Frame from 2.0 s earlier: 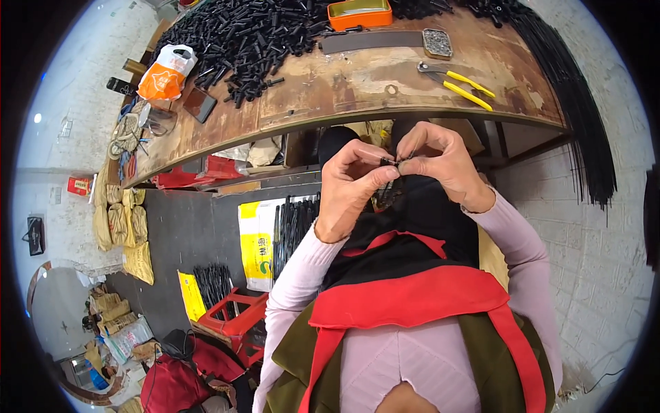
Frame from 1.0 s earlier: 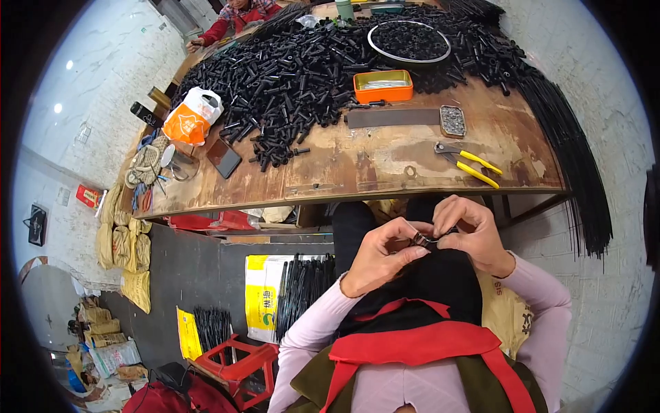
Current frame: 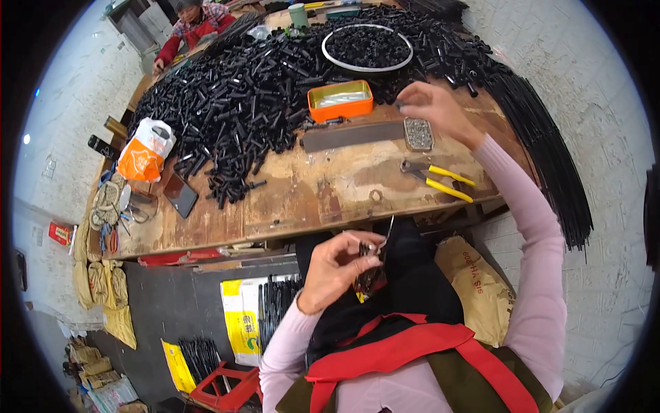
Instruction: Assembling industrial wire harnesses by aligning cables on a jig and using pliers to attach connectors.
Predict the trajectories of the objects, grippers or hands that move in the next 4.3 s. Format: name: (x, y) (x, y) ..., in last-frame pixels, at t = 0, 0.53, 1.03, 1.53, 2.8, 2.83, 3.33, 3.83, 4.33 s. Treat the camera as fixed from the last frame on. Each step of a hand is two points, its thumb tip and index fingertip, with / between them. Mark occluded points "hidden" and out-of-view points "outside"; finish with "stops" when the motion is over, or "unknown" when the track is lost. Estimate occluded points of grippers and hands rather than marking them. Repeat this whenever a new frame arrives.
bundle of black ribs threaded on wire: (369, 268) (395, 280) (407, 288) (405, 288) (407, 289) (401, 293) (372, 284) (351, 280) (343, 290)
black plastic hub connector: (399, 104) (415, 242) (426, 257) (428, 258) (406, 250) (392, 249) (354, 238) (333, 233) (315, 243)
left hand: (376, 259)/(373, 249) (410, 276)/(418, 251) (414, 283)/(422, 264) (419, 282)/(422, 263) (419, 271)/(399, 257) (414, 269)/(391, 253) (367, 260)/(353, 227) (342, 250)/(337, 219) (339, 249)/(336, 229)
right hand: (408, 116)/(402, 101) (427, 247)/(410, 239) (438, 259)/(427, 249) (440, 265)/(438, 256) (422, 274)/(428, 256) (414, 274)/(417, 259) (371, 276)/(368, 271) (350, 276)/(352, 273) (384, 253)/(386, 248)

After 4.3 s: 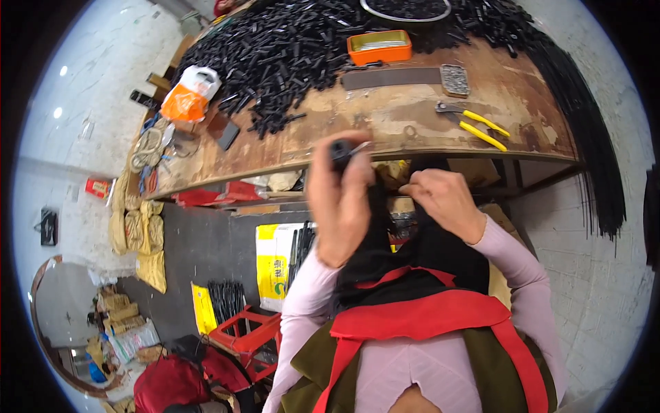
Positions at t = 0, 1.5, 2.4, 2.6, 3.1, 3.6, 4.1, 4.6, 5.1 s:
bundle of black ribs threaded on wire: (363, 201) (396, 225) (397, 231) (401, 237) (396, 239) (390, 232) (396, 237) (397, 191) (405, 202)
black plastic hub connector: (340, 152) (395, 188) (388, 194) (397, 200) (393, 206) (381, 193) (385, 210) (375, 157) (396, 171)
yellow-handled pliers: (469, 121) (457, 197) (452, 206) (459, 231) (454, 233) (438, 208) (444, 224) (451, 82) (468, 57)
left hand: (362, 159)/(361, 141) (419, 203)/(417, 165) (411, 213)/(421, 182) (414, 217)/(426, 188) (412, 229)/(427, 190) (396, 204)/(403, 190) (394, 217)/(397, 208) (388, 161)/(395, 154) (410, 176)/(416, 161)
right hand: (413, 189)/(415, 184) (462, 202)/(452, 171) (477, 217)/(469, 183) (468, 263)/(465, 230) (468, 262)/(456, 230) (442, 227)/(442, 201) (441, 240)/(457, 244) (466, 86)/(462, 80) (459, 70)/(460, 72)

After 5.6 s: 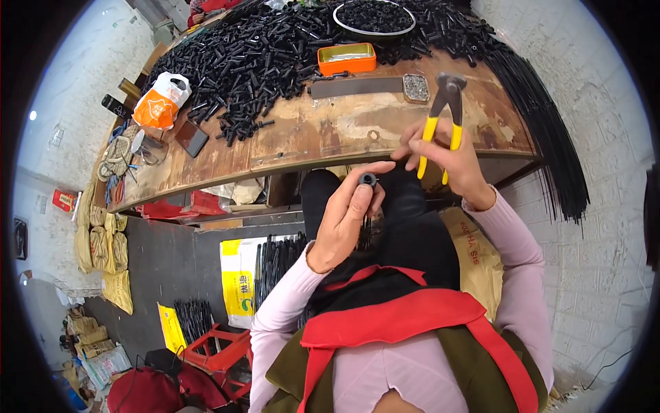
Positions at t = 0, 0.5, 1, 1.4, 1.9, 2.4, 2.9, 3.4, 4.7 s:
bundle of black ribs threaded on wire: (366, 222) (381, 236) (381, 232) (366, 228) (373, 224) (372, 228) (381, 237) hidden hidden
black plastic hub connector: (367, 181) (393, 191) (394, 189) (373, 180) (381, 175) (376, 184) (392, 190) hidden hidden
yellow-handled pliers: (443, 124) (459, 191) (452, 202) (415, 141) (426, 201) (432, 212) (449, 216) (472, 111) (483, 121)
left hand: (369, 184)/(388, 168) (392, 194)/(413, 174) (395, 192)/(412, 168) (369, 186)/(382, 146) (376, 177)/(396, 183) (368, 183)/(386, 190) (384, 188)/(398, 192) unknown
right hand: (414, 139)/(408, 135) (417, 197)/(424, 179) (413, 205)/(420, 181) (393, 186)/(401, 158) (426, 211)/(415, 199) (422, 224)/(426, 241) (438, 219)/(428, 214) (484, 112)/(489, 102) (524, 140)/(523, 138)

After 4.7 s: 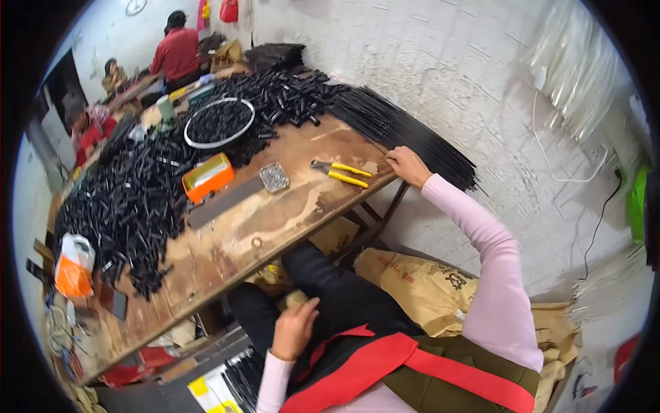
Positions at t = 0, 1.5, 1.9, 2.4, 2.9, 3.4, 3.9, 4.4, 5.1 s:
bundle of long black ribs: hidden (371, 91) (359, 61) (210, 219) (125, 273) (139, 212) (148, 221) (86, 277) (147, 208)
left hand: (313, 315)/(314, 301) (325, 316)/(324, 302) (321, 314)/(321, 301) (206, 223)/(223, 223) (156, 307)/(152, 300) (206, 302)/(213, 290) (184, 293)/(197, 284) (106, 285)/(116, 278) (172, 269)/(197, 262)
right hand: (388, 160)/(387, 158) (386, 101)/(385, 99) (344, 52)/(356, 58) (175, 124)/(164, 134) (124, 268)/(127, 267) (122, 114)/(121, 142) (152, 193)/(159, 188) (184, 182)/(190, 191) (179, 126)/(180, 149)

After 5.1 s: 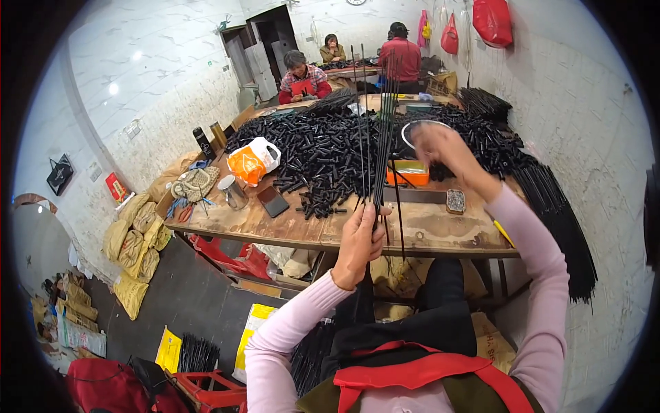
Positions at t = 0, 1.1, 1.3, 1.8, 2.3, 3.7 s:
bundle of long black ribs: (377, 160) (420, 223) (420, 228) (419, 219) (404, 221) (412, 193)
left hand: (370, 205)/(387, 214) (419, 240)/(432, 243) (416, 246)/(431, 250) (411, 208)/(428, 213) (395, 185)/(410, 189) (418, 222)/(422, 201)
right hand: (422, 126)/(413, 141) (425, 171)/(402, 181) (423, 181)/(400, 191) (410, 172)/(396, 167) (402, 255)/(394, 252) (411, 169)/(410, 167)

